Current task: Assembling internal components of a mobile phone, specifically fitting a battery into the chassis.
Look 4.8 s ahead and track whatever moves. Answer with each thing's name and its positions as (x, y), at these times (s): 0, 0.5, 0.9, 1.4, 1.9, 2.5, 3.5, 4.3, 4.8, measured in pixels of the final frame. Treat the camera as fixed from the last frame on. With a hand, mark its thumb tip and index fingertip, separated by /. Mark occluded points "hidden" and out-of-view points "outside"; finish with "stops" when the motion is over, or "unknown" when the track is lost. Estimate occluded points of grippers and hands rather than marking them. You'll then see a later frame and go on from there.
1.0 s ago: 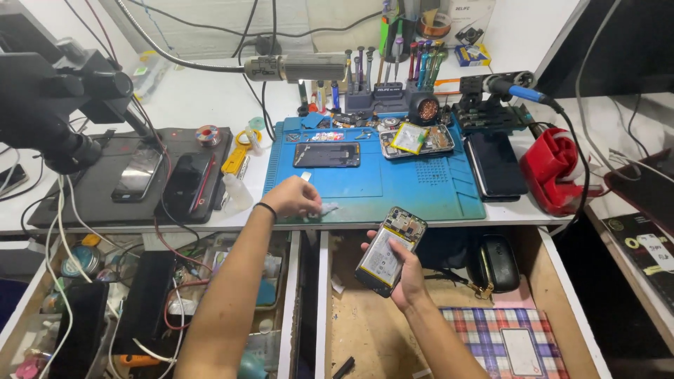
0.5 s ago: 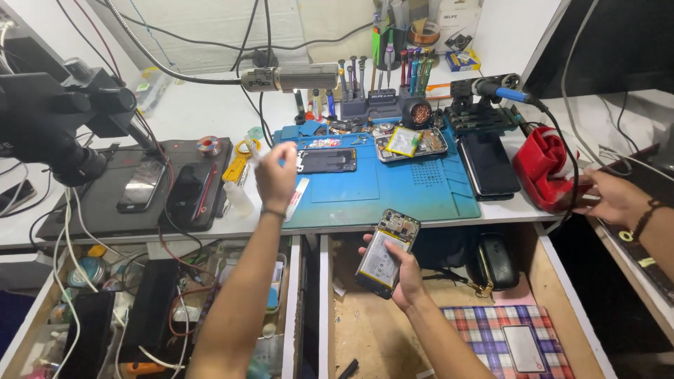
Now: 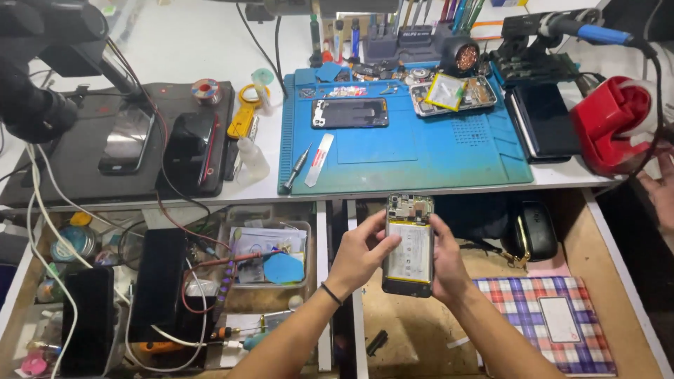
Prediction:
opened phone with exposed battery: (409, 245) (398, 245) (395, 244) (410, 245) (426, 231) (465, 211) (431, 205) (424, 204) (425, 203)
left hand: (403, 238)/(394, 211) (397, 248)/(393, 249) (404, 275)/(379, 287) (392, 262)/(372, 273) (385, 238)/(374, 268) (422, 262)/(433, 250) (381, 228)/(392, 222) (373, 226)/(386, 227) (381, 229)/(387, 231)
right hand: (429, 210)/(394, 220) (434, 214)/(386, 231) (433, 224)/(384, 242) (453, 213)/(391, 227) (481, 211)/(412, 205) (525, 215)/(458, 184) (514, 221)/(437, 195) (492, 211)/(436, 194) (494, 211)/(436, 196)

